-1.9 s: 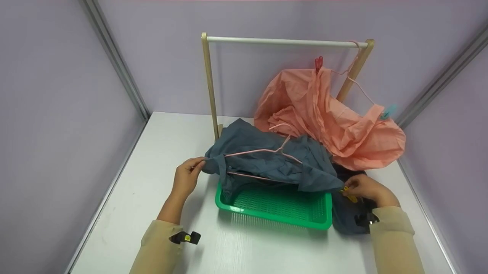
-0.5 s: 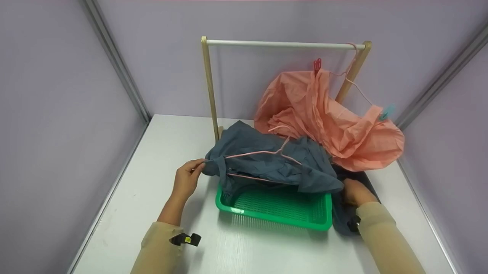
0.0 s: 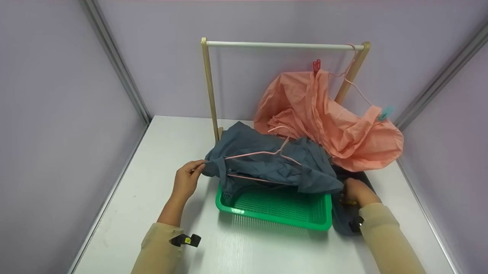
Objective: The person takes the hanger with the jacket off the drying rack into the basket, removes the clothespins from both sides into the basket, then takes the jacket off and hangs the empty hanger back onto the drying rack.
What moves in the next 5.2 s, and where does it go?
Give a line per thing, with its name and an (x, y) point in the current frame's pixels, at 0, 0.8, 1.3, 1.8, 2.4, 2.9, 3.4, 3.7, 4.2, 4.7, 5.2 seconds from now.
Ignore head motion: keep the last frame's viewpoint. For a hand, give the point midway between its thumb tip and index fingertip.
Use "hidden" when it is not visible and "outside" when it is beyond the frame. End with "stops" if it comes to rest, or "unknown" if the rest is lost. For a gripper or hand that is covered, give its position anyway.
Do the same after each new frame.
left hand: (205, 164) (204, 164) (204, 164) (204, 164) (204, 164) (203, 161) (212, 155) (222, 157) (231, 158) stops

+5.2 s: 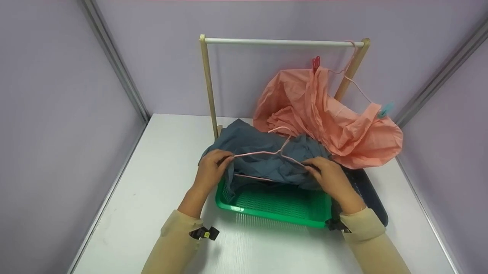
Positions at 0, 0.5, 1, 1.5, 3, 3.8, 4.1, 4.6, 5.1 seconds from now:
pink wire hanger: (275, 160) (275, 159) (275, 159) (276, 159) (271, 155) (271, 152) stops
left hand: (233, 157) (231, 156) (232, 156) (236, 155) (241, 151) stops
right hand: (304, 167) (320, 172) (331, 175) (334, 177) (347, 170) (336, 165) (337, 164) (329, 167) (304, 179)

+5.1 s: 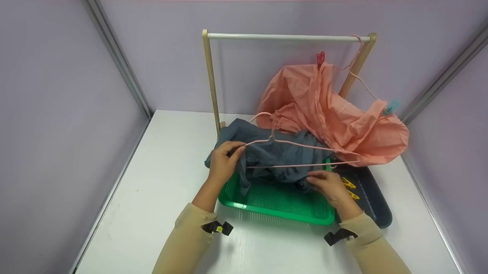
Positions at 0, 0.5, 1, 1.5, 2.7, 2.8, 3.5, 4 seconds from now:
pink wire hanger: (273, 148) (274, 149) (275, 150) (276, 151) (280, 155) stops
right hand: (307, 177) (295, 193) (299, 191) (317, 171) (324, 161) stops

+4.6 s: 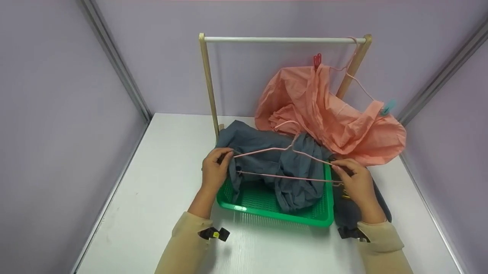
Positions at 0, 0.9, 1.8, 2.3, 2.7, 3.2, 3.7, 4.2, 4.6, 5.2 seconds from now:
pink wire hanger: hidden (294, 153) (298, 151) (297, 151) (296, 152) (295, 153) (293, 154) (289, 157) (287, 158) (279, 160)

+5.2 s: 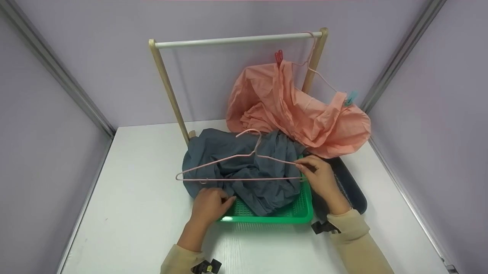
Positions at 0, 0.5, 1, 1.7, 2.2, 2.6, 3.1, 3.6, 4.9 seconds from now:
pink wire hanger: (253, 163) (252, 163) (250, 163) (251, 163) (257, 157) (261, 153) (264, 149) stops
left hand: (228, 203) (229, 196) (215, 182) (184, 173) (197, 182) (204, 183) (200, 178) (182, 156) (171, 88)
right hand: (295, 164) (293, 166) (293, 165) (294, 165) (299, 161) (303, 159) (307, 155) stops

